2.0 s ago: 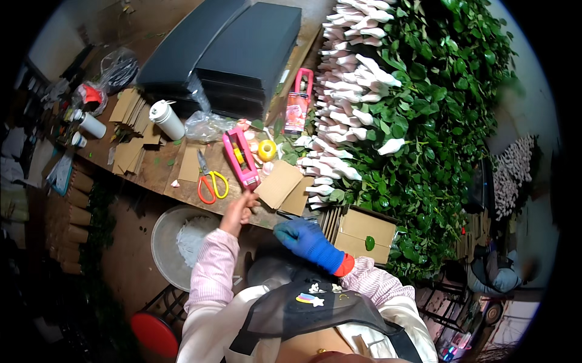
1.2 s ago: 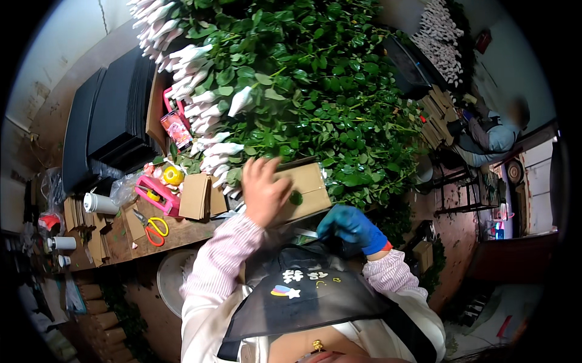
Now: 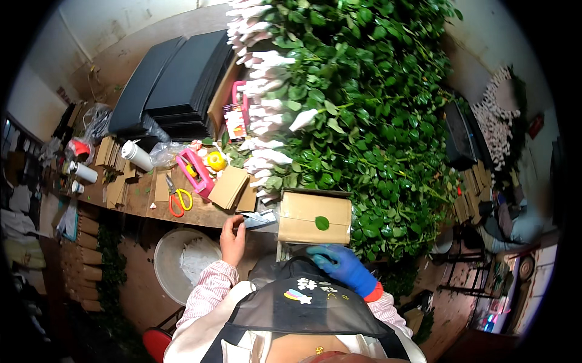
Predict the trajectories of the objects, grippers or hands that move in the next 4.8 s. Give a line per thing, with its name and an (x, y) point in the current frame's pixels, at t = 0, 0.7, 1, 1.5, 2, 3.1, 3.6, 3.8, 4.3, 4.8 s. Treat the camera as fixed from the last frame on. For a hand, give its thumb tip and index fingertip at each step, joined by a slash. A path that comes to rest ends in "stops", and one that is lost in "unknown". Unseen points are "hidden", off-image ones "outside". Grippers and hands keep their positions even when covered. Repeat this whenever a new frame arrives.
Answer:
rose bouquet wrapped in brown cardboard: (316, 219) (342, 220) (359, 238) (389, 324) (372, 346) outside outside outside outside (384, 353)
leafy rose with white net sleeve: hidden hidden hidden hidden (403, 249) (400, 362) (346, 334) (331, 327) (320, 313) (291, 305)
left hand: (243, 224)/(241, 218) (287, 202)/(303, 208) (306, 203)/(327, 204) (352, 344)/(377, 327) (377, 265)/(388, 255) (391, 337)/(378, 340) (338, 327)/(333, 329) (329, 321)/(326, 325) (301, 313)/(298, 318) (274, 305)/(271, 313)
right hand: (316, 262)/(311, 252) (298, 253)/(308, 248) (393, 289)/(388, 279) (382, 350)/(382, 334) outside outside outside outside outside (379, 361)/(375, 357)

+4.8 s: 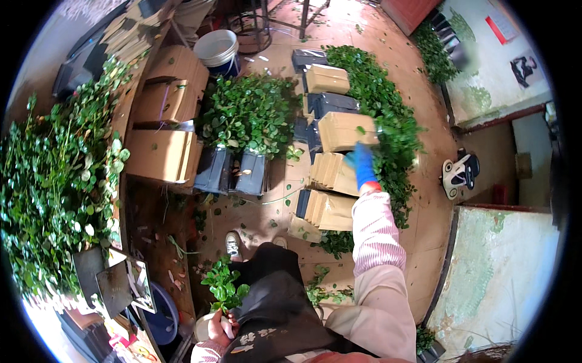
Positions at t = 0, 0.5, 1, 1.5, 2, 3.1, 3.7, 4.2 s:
rose bouquet wrapped in brown cardboard: (350, 132) (331, 130) (331, 130) hidden hidden hidden hidden hidden
leafy rose with white net sleeve: (224, 287) (181, 274) (43, 251) hidden hidden hidden hidden hidden
black corrugated wrapping sheet: outside outside outside outside outside outside hidden (44, 313)
left hand: (218, 308)/(226, 313) (184, 309)/(196, 316) (67, 294)/(61, 291) unknown
right hand: (362, 140)/(354, 145) (292, 235)/(295, 226) (203, 237)/(203, 222) (84, 234)/(84, 224) (75, 193)/(83, 201) (107, 233)/(113, 223) (94, 304)/(84, 295) unknown

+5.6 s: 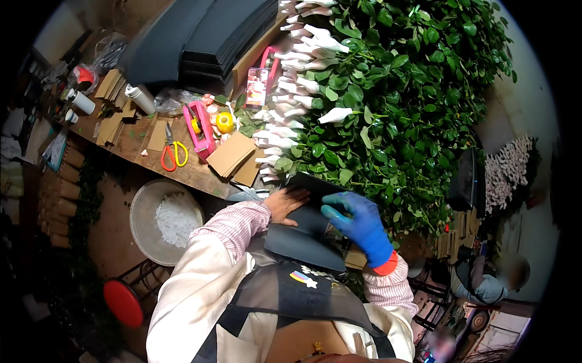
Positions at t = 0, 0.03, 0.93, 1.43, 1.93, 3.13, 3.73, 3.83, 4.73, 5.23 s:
black corrugated wrapping sheet: (307, 221) (308, 221) (318, 198) (323, 208) (318, 216) stops
small brown cardboard divider: (231, 153) (231, 153) (231, 151) (241, 191) (293, 207) (296, 205) stops
small bunch of net-sleeved roses: hidden hidden hidden hidden hidden (387, 87) (350, 71) (365, 85) hidden hidden
leafy rose with white net sleeve: hidden hidden hidden hidden hidden hidden hidden hidden (407, 115) (442, 100)
left hand: (297, 225)/(309, 198) (297, 225)/(309, 198) (310, 217)/(322, 199) (300, 211)/(311, 198) (275, 209)/(285, 193) (281, 222)/(296, 211) stops
right hand: (326, 212)/(331, 186) (325, 213)/(330, 188) (240, 162)/(233, 145) (262, 203)/(247, 184) (295, 211)/(295, 214) (420, 103)/(426, 93) (416, 98)/(417, 86) (418, 102)/(418, 93) (415, 158)/(425, 140) (434, 141)/(440, 130)

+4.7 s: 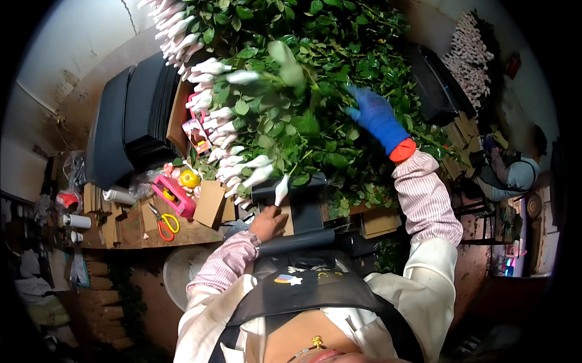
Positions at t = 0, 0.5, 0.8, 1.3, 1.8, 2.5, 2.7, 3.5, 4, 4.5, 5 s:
leafy rose with white net sleeve: (300, 83) (309, 48) (315, 187) (326, 217) (327, 220) (327, 220) (327, 220) (327, 220) hidden hidden hidden
leafy rose with white net sleeve: hidden hidden hidden hidden hidden hidden hidden (297, 90) (321, 210) (326, 215) (326, 215)
left hand: (281, 231)/(286, 216) (282, 232)/(286, 216) (284, 236)/(282, 212) (280, 232)/(280, 223) (280, 235)/(281, 224) (284, 235)/(282, 229) (286, 235)/(283, 228) (289, 232)/(287, 223) (280, 222)/(281, 215) (277, 231)/(278, 222) (283, 236)/(280, 223)
right hand: (351, 108)/(349, 87) (350, 84)/(348, 70) (373, 188)/(356, 176) (351, 214)/(341, 209) (354, 219)/(350, 206) (343, 185)/(351, 176) (345, 163)/(344, 158) (342, 80)/(336, 71) (356, 210)/(351, 208) (352, 222)/(348, 218) (355, 225)/(354, 212)

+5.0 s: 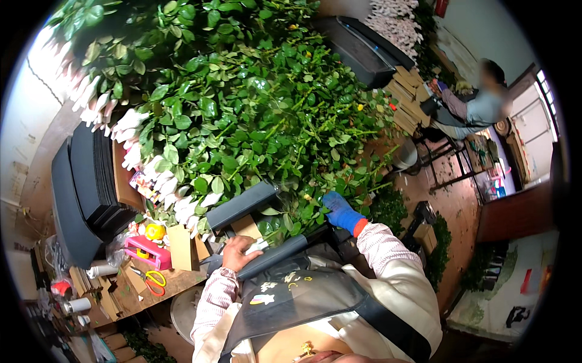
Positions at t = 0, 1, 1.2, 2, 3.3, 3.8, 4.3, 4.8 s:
leafy rose with white net sleeve: hidden hidden hidden (207, 97) (290, 199) (289, 197) (290, 202) (294, 205)
left hand: (260, 254)/(254, 243) (258, 253)/(256, 241) (258, 246)/(257, 240) (259, 249)/(257, 242) (262, 239)/(244, 228) (255, 235)/(251, 228) (257, 236)/(253, 228) (256, 237)/(241, 223)
right hand: (327, 216)/(322, 204) (262, 138)/(253, 129) (264, 136)/(258, 131) (235, 89)/(237, 80) (339, 175)/(333, 171) (331, 184)/(328, 177) (319, 187)/(317, 179) (323, 188)/(321, 184)

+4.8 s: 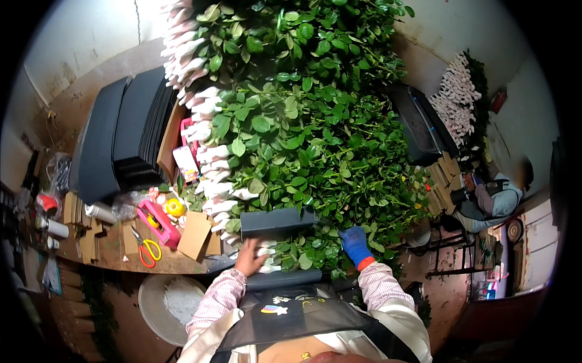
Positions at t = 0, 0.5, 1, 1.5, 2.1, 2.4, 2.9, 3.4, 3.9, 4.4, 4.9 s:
leafy pink rose: hidden hidden (269, 112) (261, 110) (307, 242) (300, 241) (299, 237) (296, 238) (291, 242) stops
white net bud sleeve: hidden hidden hidden (175, 130) (267, 250) (268, 247) (265, 239) (253, 243) (235, 250) (224, 254) (251, 262)
left hand: (269, 256)/(260, 237) (265, 258)/(266, 243) (266, 261)/(262, 248) (266, 259)/(263, 246) (269, 259)/(266, 239) (270, 256)/(266, 238) (262, 239)/(262, 235) (259, 243)/(252, 244) (244, 248)/(239, 251) (231, 250)/(234, 256) (259, 260)/(258, 266)
right hand: (342, 237)/(342, 233) (319, 124)/(318, 114) (315, 111)/(314, 98) (319, 106)/(314, 94) (345, 232)/(344, 224) (289, 254)/(285, 239) (285, 242)/(287, 231) (284, 245)/(283, 231) (280, 254)/(284, 243) (281, 253)/(286, 245) (280, 264)/(286, 244)

